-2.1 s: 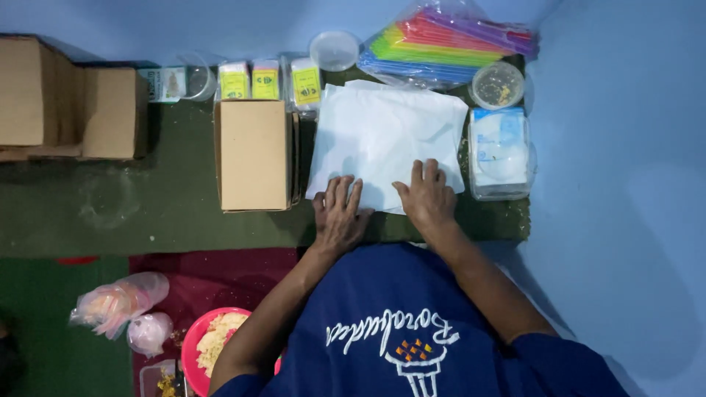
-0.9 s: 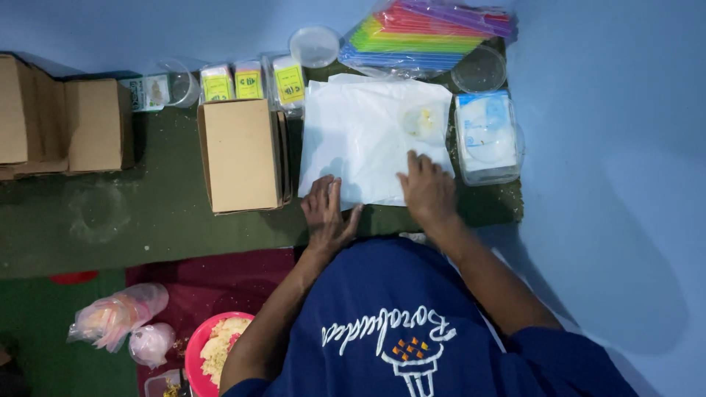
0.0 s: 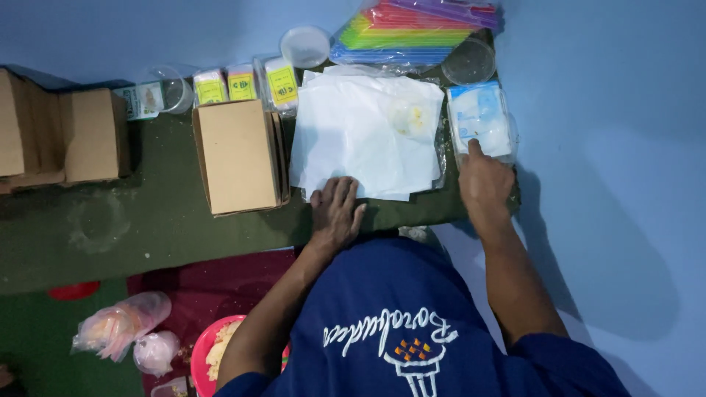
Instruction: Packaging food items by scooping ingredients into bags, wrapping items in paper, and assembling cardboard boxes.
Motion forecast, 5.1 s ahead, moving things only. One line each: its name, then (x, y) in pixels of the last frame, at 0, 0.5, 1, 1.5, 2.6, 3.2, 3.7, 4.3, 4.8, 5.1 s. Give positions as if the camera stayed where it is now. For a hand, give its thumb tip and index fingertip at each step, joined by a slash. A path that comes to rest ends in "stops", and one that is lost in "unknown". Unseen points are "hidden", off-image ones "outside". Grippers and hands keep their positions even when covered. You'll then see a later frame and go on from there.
empty clear plastic cup: (491, 135) (369, 166) (224, 285) (235, 287) (229, 290) (231, 283) (226, 283) outside outside outside
left hand: (366, 206)/(357, 183) (339, 225)/(334, 208) (292, 326)/(293, 322) (368, 363)/(374, 360) (390, 370)/(398, 370) (399, 362)/(399, 367) (402, 361)/(397, 365) (410, 380)/(401, 386) outside outside
right hand: (465, 157)/(474, 147) (381, 196)/(373, 187) (254, 279)/(249, 276) (255, 274)/(251, 279) (245, 283)/(247, 280) (253, 274)/(249, 277) (249, 273)/(248, 277) (237, 394)/(237, 396) outside outside

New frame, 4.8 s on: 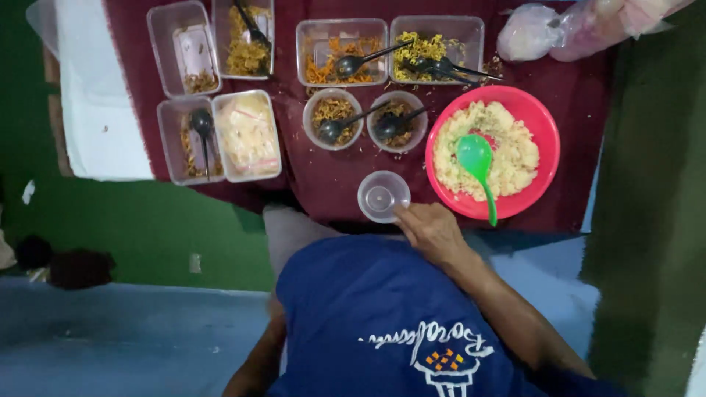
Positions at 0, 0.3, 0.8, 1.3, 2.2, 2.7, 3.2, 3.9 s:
empty clear plastic cup: (383, 196) (380, 179) (373, 171) stops
green plastic rice spoon: (478, 164) (478, 164) (478, 164) (478, 164) (478, 164) (482, 156) (513, 133) (480, 132)
left hand: (280, 280)/(279, 270) (261, 276)/(264, 275) (238, 245)/(235, 243) (342, 212)/(328, 182) (376, 204)/(348, 151) (376, 203)/(351, 149) (375, 201)/(349, 149) (370, 192)/(348, 150)
right hand: (395, 217)/(394, 208) (386, 203)/(387, 193) (373, 199)/(388, 179) (375, 199)/(395, 181) (387, 207)/(393, 197) (482, 185)/(498, 188) (509, 164)/(525, 168) (493, 159)/(487, 141)

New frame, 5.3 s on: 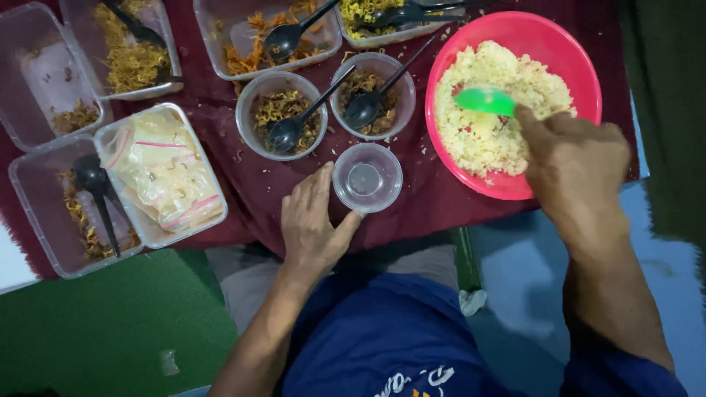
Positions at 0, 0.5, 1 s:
green plastic rice spoon: (494, 103) (504, 76) (504, 86)
right hand: (544, 141)/(520, 104) (534, 114)/(528, 88) (533, 122)/(531, 95)

